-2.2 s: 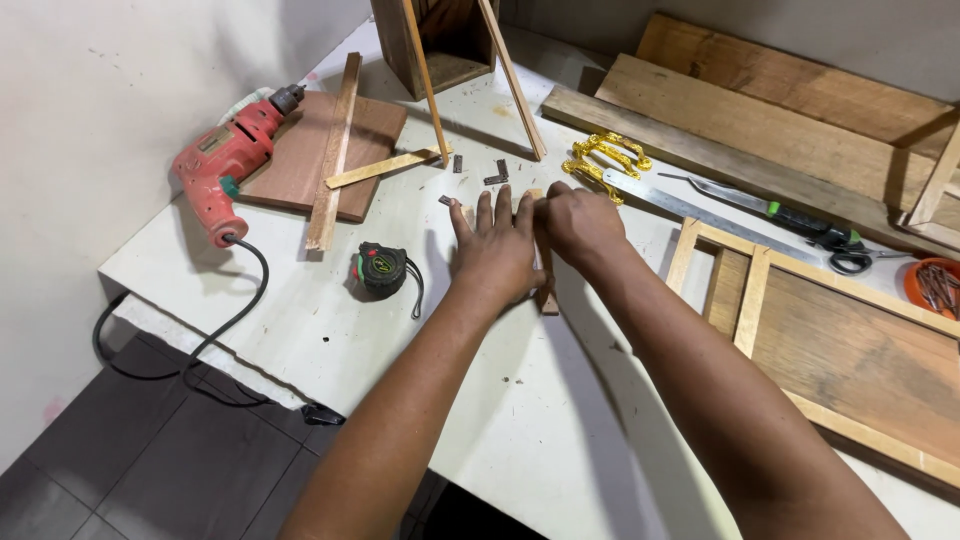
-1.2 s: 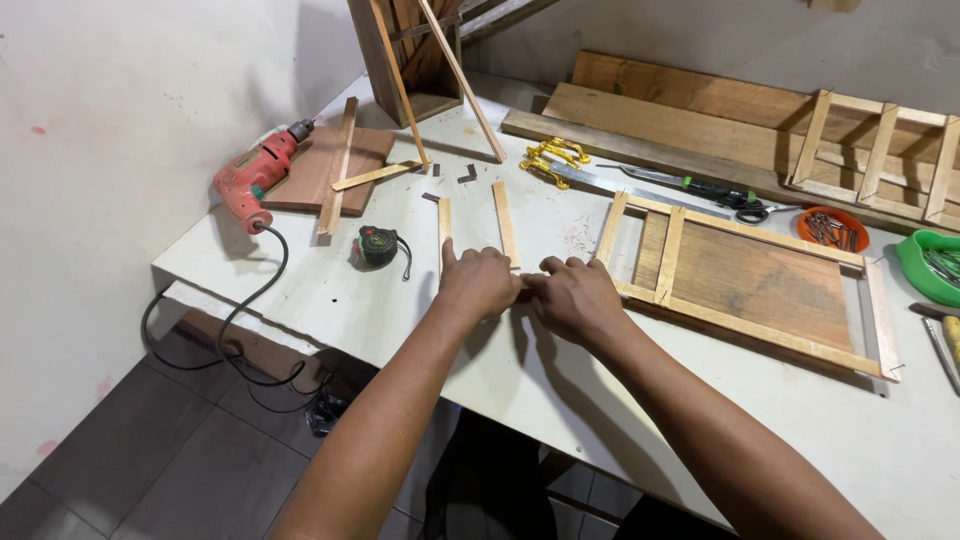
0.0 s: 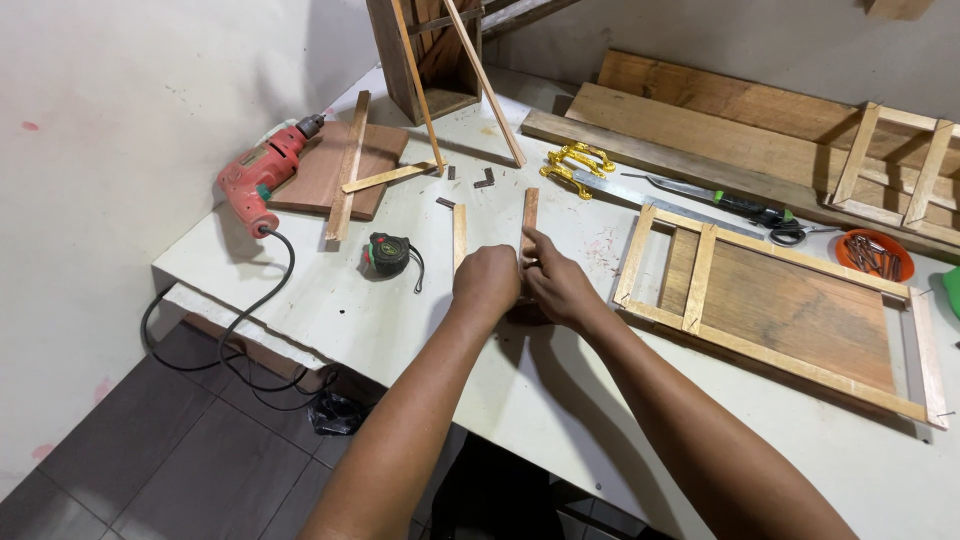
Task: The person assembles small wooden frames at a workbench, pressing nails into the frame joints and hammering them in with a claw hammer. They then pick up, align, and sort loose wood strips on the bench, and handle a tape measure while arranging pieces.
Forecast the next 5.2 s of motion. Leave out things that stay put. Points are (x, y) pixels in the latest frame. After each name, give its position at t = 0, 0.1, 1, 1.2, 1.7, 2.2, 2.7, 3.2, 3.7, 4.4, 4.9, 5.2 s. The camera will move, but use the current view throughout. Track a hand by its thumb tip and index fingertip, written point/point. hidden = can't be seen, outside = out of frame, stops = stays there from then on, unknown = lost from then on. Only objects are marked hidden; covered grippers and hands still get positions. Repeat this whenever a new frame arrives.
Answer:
short wood strip with a reddish face: (530, 229) (528, 233) (531, 226) (535, 231) (536, 237) (530, 245) (530, 252) (530, 243) (535, 255) stops
folded brown sandpaper: (525, 310) (525, 310) (532, 263) (533, 264) (535, 273) (524, 270) (523, 217) (523, 275) (524, 218) (522, 277) (516, 210) (519, 225)
left hand: (511, 273)/(508, 273) (524, 273)/(507, 276) (525, 298)/(535, 233) (526, 282)/(532, 233) (524, 287)/(519, 260) (522, 296)/(516, 219) (531, 303)/(511, 211) (525, 298)/(510, 221) (533, 305)/(507, 214) (521, 292)/(501, 223) (529, 303)/(502, 219) (528, 301)/(504, 218)
right hand: (531, 265)/(528, 228) (534, 268)/(537, 233) (548, 271)/(536, 255) (540, 276)/(534, 264) (545, 280)/(535, 271) (532, 281)/(529, 271) (535, 232)/(532, 222) (531, 284)/(533, 284) (537, 228)/(532, 226) (530, 291)/(533, 289) (532, 218)/(533, 216) (535, 239)/(530, 233)

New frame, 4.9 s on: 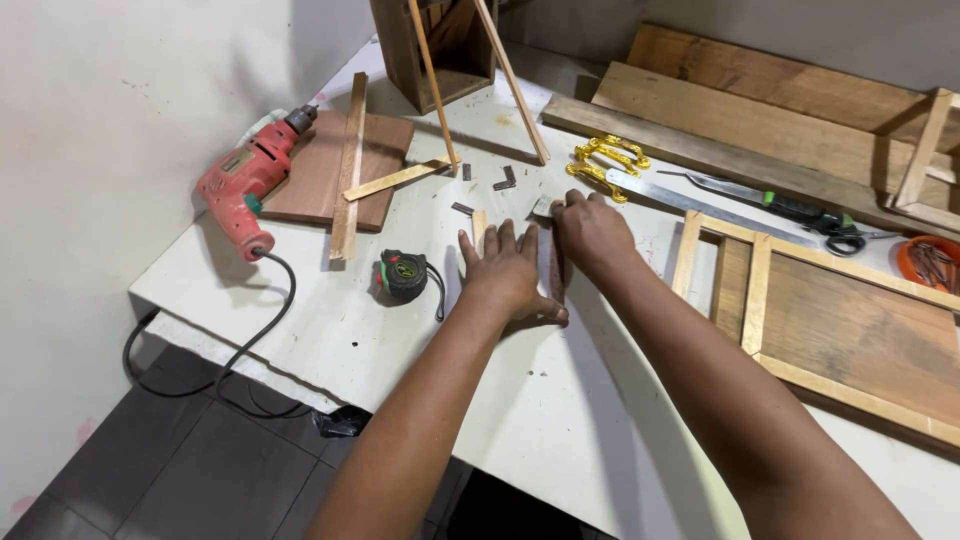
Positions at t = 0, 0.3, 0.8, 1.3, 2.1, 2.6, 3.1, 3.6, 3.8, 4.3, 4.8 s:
short wood strip with a reddish face: (557, 267) (555, 264) (555, 259) (558, 271) (564, 255) (569, 270) (569, 262) (571, 252) (566, 244) (573, 218) (573, 219)
folded brown sandpaper: (543, 210) (547, 228) (551, 290) (544, 213) (562, 256) (558, 219) (566, 305) (566, 328) (567, 337) stops
left hand: (562, 324)/(529, 223) (559, 320)/(531, 222) (547, 308)/(530, 234) (562, 331)/(537, 226) (564, 327)/(550, 226) (571, 327)/(552, 221) (566, 305)/(568, 259) (587, 288)/(559, 266) (566, 282)/(556, 266) (572, 247)/(558, 216) (567, 254)/(570, 228)
right hand: (563, 221)/(561, 218) (566, 246)/(558, 237) (555, 312)/(557, 308) (564, 226)/(560, 222) (571, 273)/(572, 271) (573, 245)/(572, 232) (583, 329)/(580, 326) (593, 373)/(589, 332) (579, 378)/(583, 332) (589, 279)/(588, 247) (582, 266)/(584, 242)

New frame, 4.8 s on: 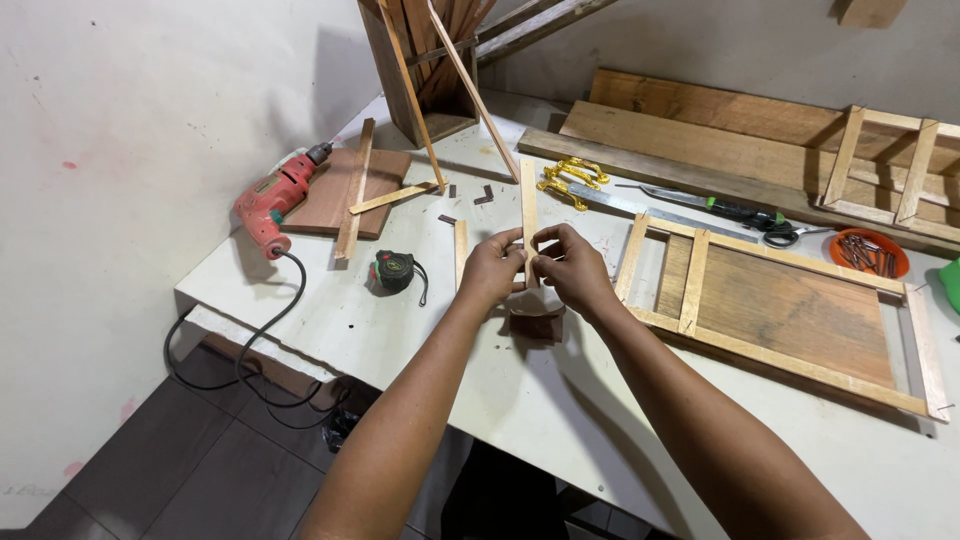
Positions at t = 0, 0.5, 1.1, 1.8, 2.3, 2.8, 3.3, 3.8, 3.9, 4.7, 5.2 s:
short wood strip with a reddish face: (528, 222) (648, 241) outside outside (938, 349) outside outside outside outside outside outside
short pale wood strip: (461, 260) (461, 260) (461, 260) (461, 260) (461, 260) (461, 260) (461, 260) (461, 260) (461, 260) (461, 260) (484, 267)
left hand: (525, 251)/(529, 232) (618, 266)/(617, 238) (919, 402)/(916, 368) outside (856, 360)/(845, 350) (905, 373)/(891, 359) outside outside outside (611, 290)/(602, 252) (479, 291)/(472, 281)
right hand: (535, 258)/(538, 240) (627, 275)/(638, 239) (928, 410)/(944, 375) outside (861, 369)/(867, 346) (912, 381)/(912, 358) outside outside outside (612, 275)/(611, 254) (495, 282)/(488, 264)

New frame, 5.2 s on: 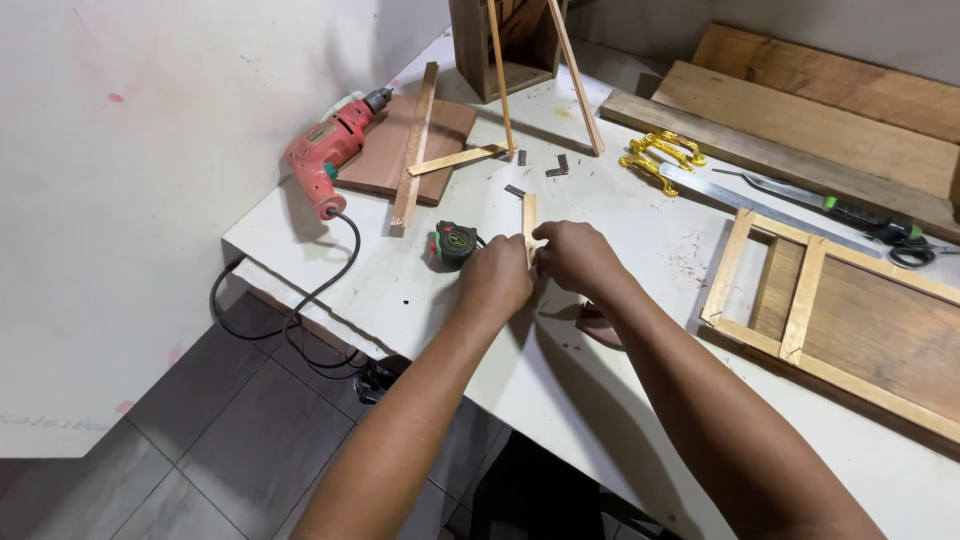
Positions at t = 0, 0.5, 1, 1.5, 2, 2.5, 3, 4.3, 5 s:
short pale wood strip: (530, 237) (559, 206) (591, 202) (597, 240) (599, 251) (599, 251) (598, 230) (591, 243) (590, 249)
folded brown sandpaper: (597, 324) (597, 324) (597, 324) (597, 324) (596, 327) (599, 284) (596, 265) (592, 280) (578, 212)
left hand: (525, 265)/(518, 254) (562, 234)/(556, 203) (590, 232)/(583, 207) (596, 254)/(587, 234) (594, 310)/(588, 294) (598, 277)/(589, 272) (589, 282)/(593, 246) (590, 295)/(570, 220) (591, 300)/(572, 213)
right hand: (543, 257)/(537, 236) (571, 219)/(568, 198) (600, 224)/(605, 200) (609, 252)/(608, 230) (618, 343)/(612, 309) (619, 301)/(612, 290) (603, 289)/(596, 267) (597, 294)/(590, 278) (595, 230)/(593, 223)

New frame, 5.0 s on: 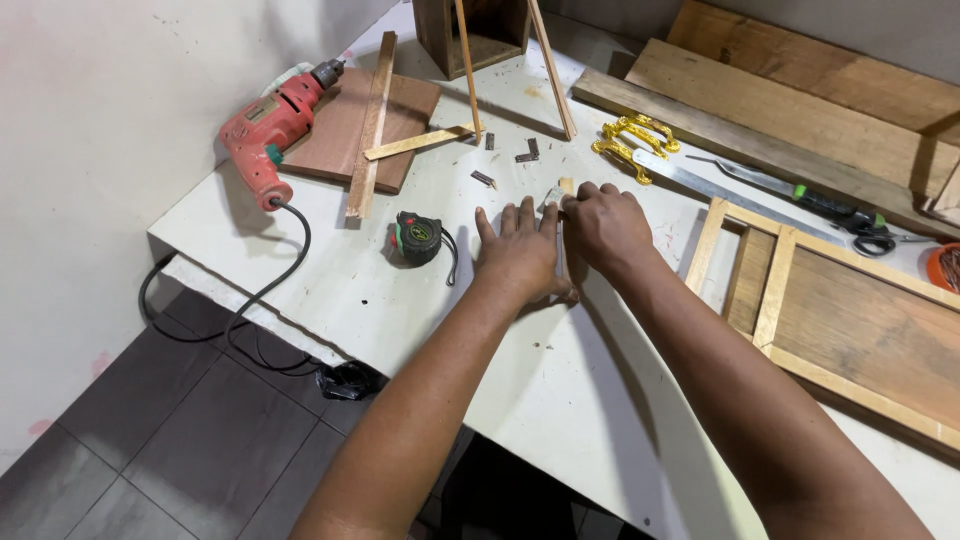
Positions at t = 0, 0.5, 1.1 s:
folded brown sandpaper: (555, 199) (562, 267) (553, 195)
right hand: (573, 221)/(571, 212) (565, 284)/(565, 276) (566, 211)/(563, 202)

